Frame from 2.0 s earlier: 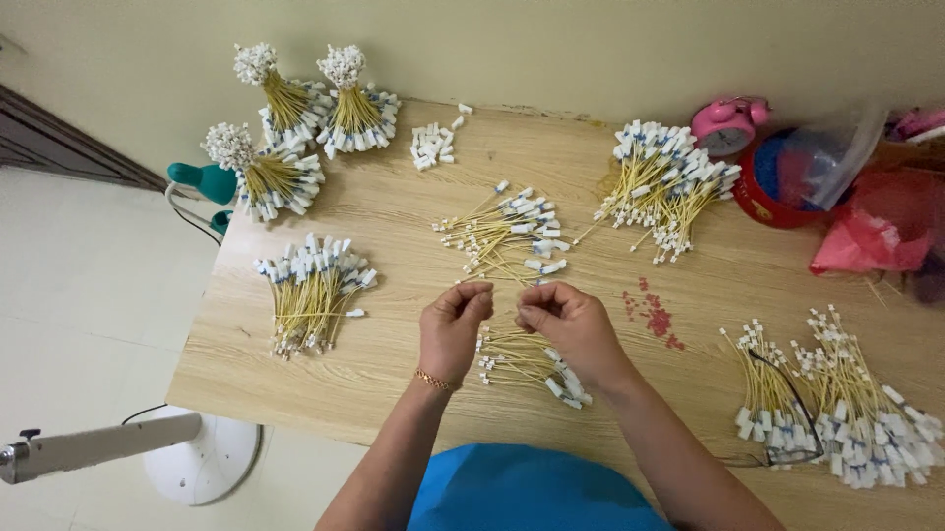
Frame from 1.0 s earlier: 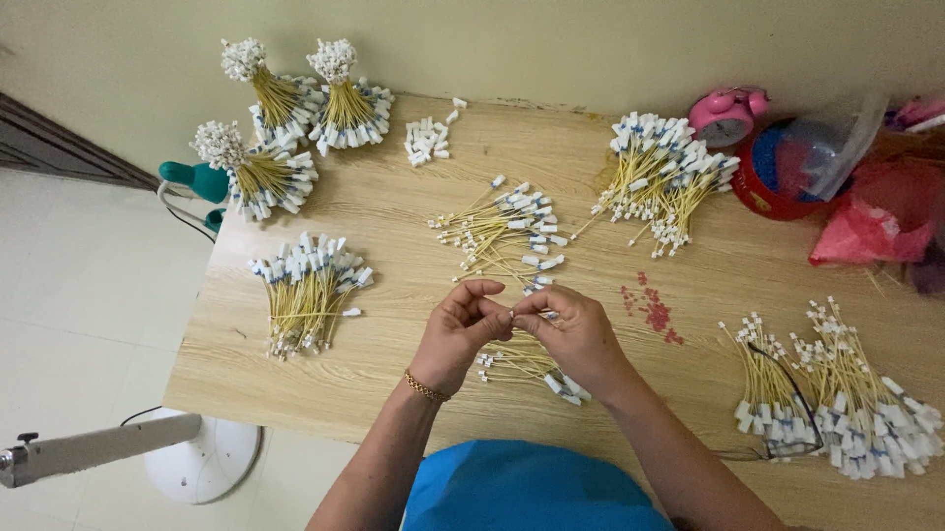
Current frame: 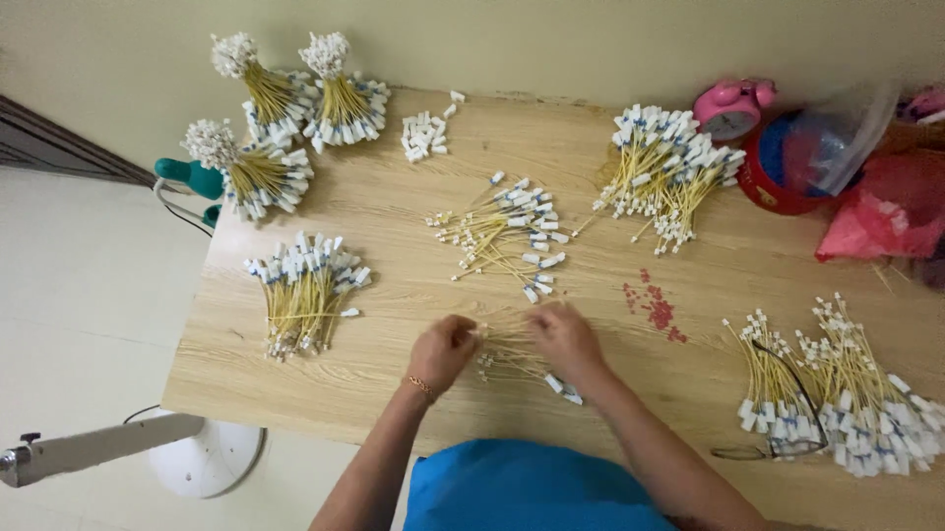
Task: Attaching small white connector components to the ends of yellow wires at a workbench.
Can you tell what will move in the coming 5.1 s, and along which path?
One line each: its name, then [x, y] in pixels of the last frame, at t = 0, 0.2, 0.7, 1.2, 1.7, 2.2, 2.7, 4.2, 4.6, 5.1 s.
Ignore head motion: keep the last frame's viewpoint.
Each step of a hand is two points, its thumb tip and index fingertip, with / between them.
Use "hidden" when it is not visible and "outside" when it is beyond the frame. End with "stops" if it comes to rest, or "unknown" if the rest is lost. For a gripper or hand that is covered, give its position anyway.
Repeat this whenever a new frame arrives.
yellow wire with white connectors: hidden hidden [499, 261] [492, 248] [488, 194] [502, 258] [519, 272] stops
left hand: [479, 337]/[471, 328] [459, 286]/[455, 277] [478, 265]/[467, 251] [461, 249]/[457, 243] [467, 207]/[466, 204] [476, 258]/[478, 251] [498, 291]/[492, 271] [499, 294]/[500, 271] stops
right hand: [525, 326]/[525, 320] [575, 296]/[577, 289] [563, 296]/[570, 297] [594, 291]/[590, 285] [569, 290]/[561, 281] [521, 292]/[519, 285] [513, 300]/[512, 290] [521, 302]/[519, 294] [519, 305]/[517, 296] [514, 306]/[508, 297]

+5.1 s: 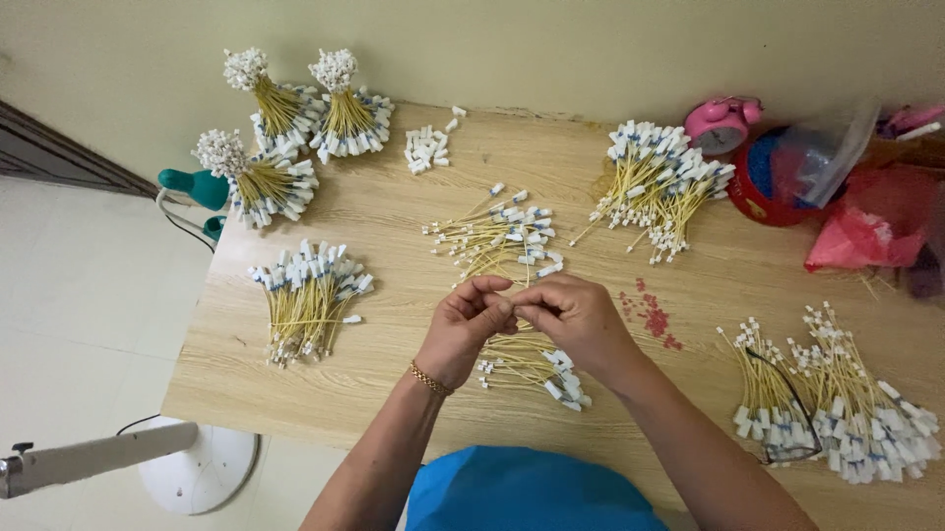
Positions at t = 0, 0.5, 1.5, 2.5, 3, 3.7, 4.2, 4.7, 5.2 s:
yellow wire with white connectors: [526, 286] [527, 291] [523, 329] hidden hidden hidden hidden hidden hidden
yellow wire with white connectors: hidden hidden hidden hidden [535, 263] [525, 280] [533, 275] [539, 281] [545, 289]
left hand: [502, 305]/[506, 285] [507, 316]/[508, 293] [501, 321]/[495, 314] [548, 246]/[537, 228] [548, 237]/[538, 234] [505, 282]/[509, 274] [497, 298]/[502, 287] [501, 303]/[506, 295] [509, 311]/[503, 285]
right hand: [519, 312]/[515, 303] [521, 317]/[515, 313] [627, 328]/[636, 328] [630, 328]/[636, 325] [638, 329]/[643, 322] [589, 298]/[585, 297] [528, 304]/[518, 298] [529, 304]/[523, 299] [528, 310]/[528, 302]

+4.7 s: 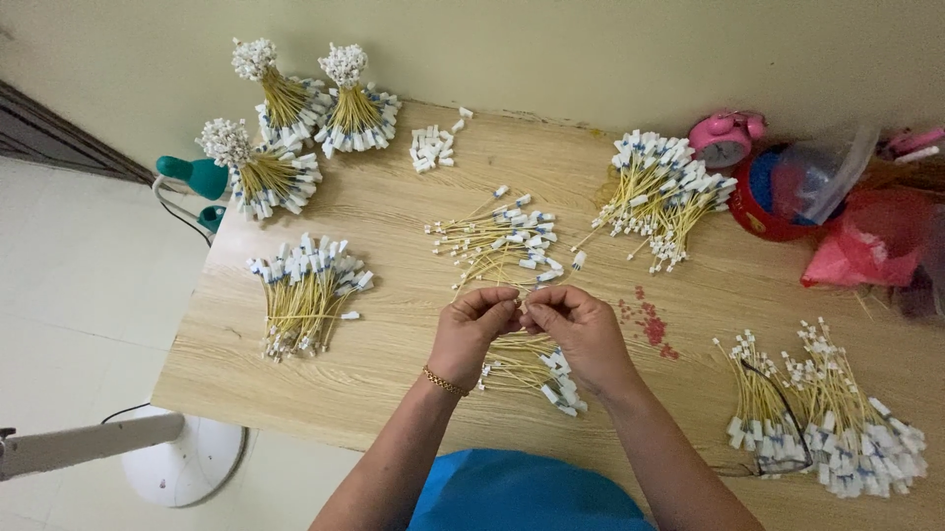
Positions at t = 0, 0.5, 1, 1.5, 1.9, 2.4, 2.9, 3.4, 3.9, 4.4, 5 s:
yellow wire with white connectors: [546, 283] [553, 292] [549, 313] [550, 322] [560, 332] [520, 327] hidden hidden hidden hidden hidden
yellow wire with white connectors: hidden hidden hidden hidden hidden hidden [510, 286] [505, 268] [516, 209] [548, 283] [555, 306]
left hand: [508, 304]/[513, 297] [517, 312]/[510, 286] [522, 317]/[519, 288] [521, 318]/[520, 285] [513, 328]/[513, 298] [473, 318]/[470, 308] [508, 304]/[491, 296] [481, 285]/[473, 283] [481, 243]/[483, 238] [515, 292]/[518, 288] [524, 308]/[522, 288]
right hand: [537, 306]/[531, 301] [536, 313]/[537, 304] [533, 321]/[535, 313] [540, 321]/[535, 316] [530, 329]/[524, 321] [620, 313]/[628, 314] [619, 326]/[624, 325] [619, 315]/[626, 314] [605, 307]/[609, 306] [560, 301]/[554, 295] [547, 310]/[549, 303]

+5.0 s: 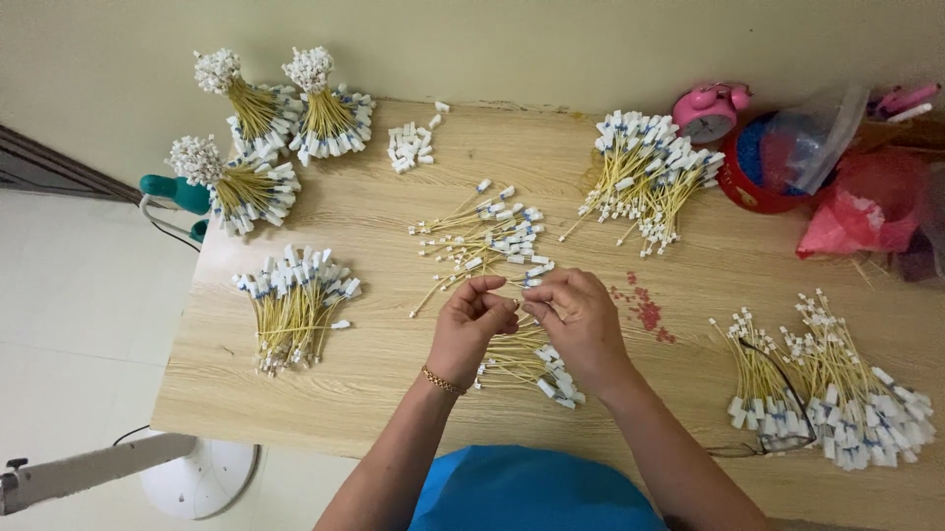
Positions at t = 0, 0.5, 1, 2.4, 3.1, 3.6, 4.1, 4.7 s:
yellow wire with white connectors: [536, 301] [538, 307] [536, 316] [508, 336] hidden hidden hidden hidden
yellow wire with white connectors: hidden hidden hidden [472, 297] [483, 305] [505, 317] [511, 322] [513, 321]
left hand: [505, 305]/[502, 285] [511, 308]/[509, 285] [507, 309]/[506, 286] [461, 317]/[455, 318] [448, 292]/[446, 289] [461, 301]/[466, 298] [483, 310]/[489, 304] [487, 314]/[490, 303]
right hand: [526, 306]/[528, 299] [524, 312]/[524, 298] [523, 318]/[520, 310] [611, 319]/[621, 317] [578, 309]/[581, 312] [551, 303]/[539, 305] [528, 304]/[518, 311] [513, 324]/[507, 317]

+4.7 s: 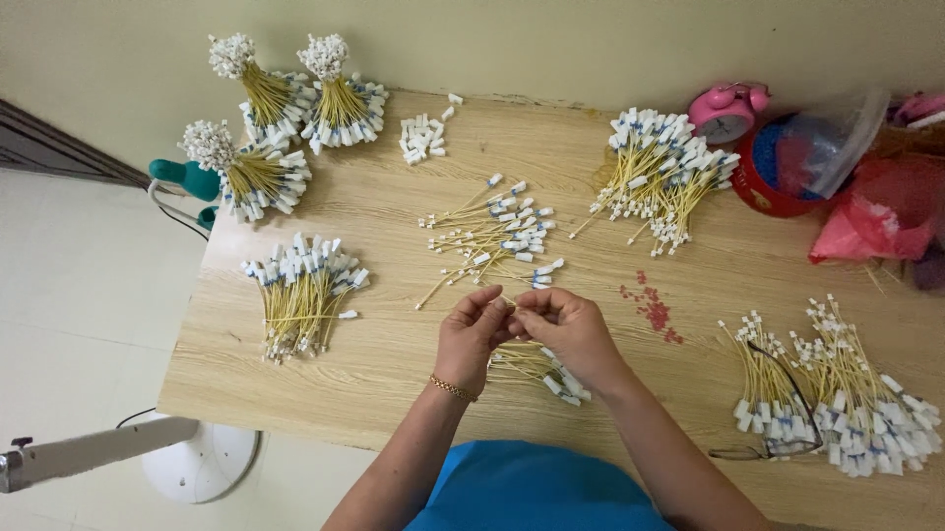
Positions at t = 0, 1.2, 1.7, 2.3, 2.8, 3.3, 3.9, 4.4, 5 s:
yellow wire with white connectors: [523, 311] [536, 325] [526, 340] hidden hidden hidden hidden hidden hidden
yellow wire with white connectors: hidden hidden hidden hidden [501, 290] [484, 279] [511, 298] [524, 305] [547, 306]
left hand: [496, 303]/[499, 293] [511, 320]/[510, 295] [502, 342]/[505, 321] [479, 284]/[471, 279] [470, 250]/[472, 245] [438, 265]/[447, 259] [472, 290]/[481, 282] [499, 307]/[503, 301] [510, 313]/[508, 298]
right hand: [524, 314]/[517, 307] [525, 328]/[525, 321] [512, 346]/[508, 341] [622, 326]/[624, 315] [628, 310]/[635, 305] [638, 317]/[644, 316] [629, 300]/[631, 306] [546, 313]/[539, 316] [535, 318]/[530, 309]

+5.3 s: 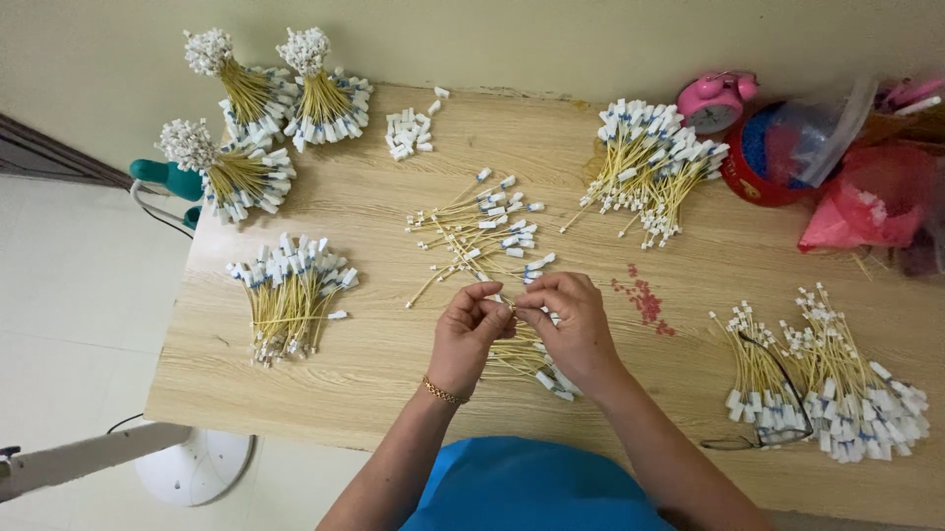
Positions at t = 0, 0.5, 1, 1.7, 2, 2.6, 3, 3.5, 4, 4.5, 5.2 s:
yellow wire with white connectors: [533, 310] [533, 314] [532, 326] [518, 324] hidden hidden hidden hidden hidden hidden hidden
yellow wire with white connectors: hidden hidden hidden hidden hidden hidden [503, 284] [500, 281] [504, 281] [531, 274] [525, 312]
left hand: [502, 308]/[501, 290] [506, 311]/[506, 290] [502, 317]/[503, 291] [459, 290]/[455, 288] [460, 258]/[473, 245] [479, 251]/[477, 249] [454, 274]/[455, 264] [466, 292]/[463, 288] [468, 295]/[464, 290] [489, 299]/[491, 284] [501, 312]/[499, 282]
right hand: [520, 313]/[520, 303] [518, 316]/[518, 309] [524, 323]/[516, 318] [574, 316]/[569, 308] [623, 303]/[625, 295] [620, 295]/[627, 296] [620, 299]/[621, 301] [579, 293]/[574, 292] [546, 294]/[541, 289] [514, 304]/[516, 297] [514, 315]/[514, 307]

